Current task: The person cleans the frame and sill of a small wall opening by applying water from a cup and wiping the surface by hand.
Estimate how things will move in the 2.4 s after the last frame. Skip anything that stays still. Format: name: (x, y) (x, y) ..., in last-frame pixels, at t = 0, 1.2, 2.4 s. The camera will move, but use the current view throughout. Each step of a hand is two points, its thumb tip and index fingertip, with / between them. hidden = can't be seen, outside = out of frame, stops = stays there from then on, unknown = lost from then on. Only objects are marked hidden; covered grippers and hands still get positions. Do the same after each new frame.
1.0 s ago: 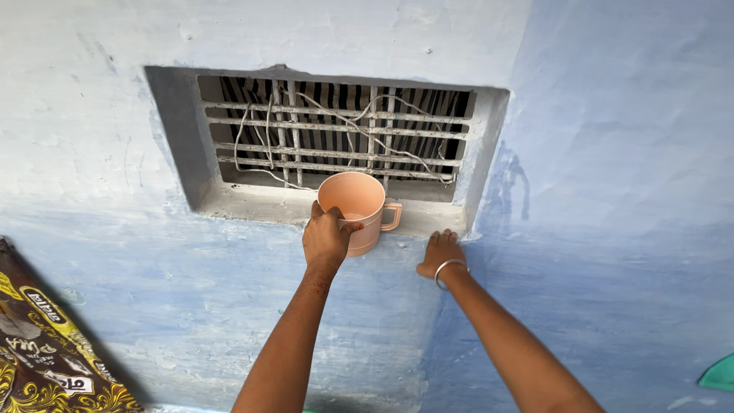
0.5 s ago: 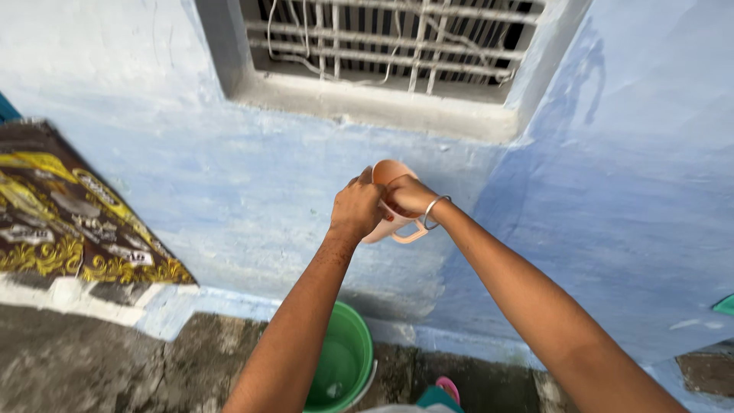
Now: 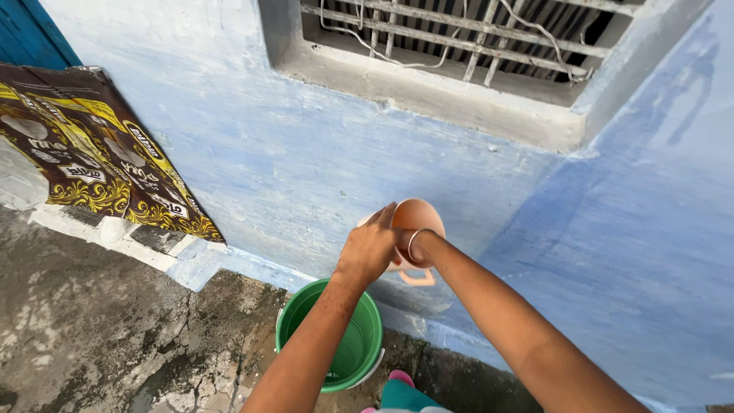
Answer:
peach plastic mug with handle: (408, 233) (391, 247) (349, 233)
left hand: (392, 257)/(394, 237) (396, 250)/(384, 250) (359, 246)/(350, 240)
right hand: (385, 245)/(394, 252) (432, 184)/(407, 163) (383, 219)/(380, 216)

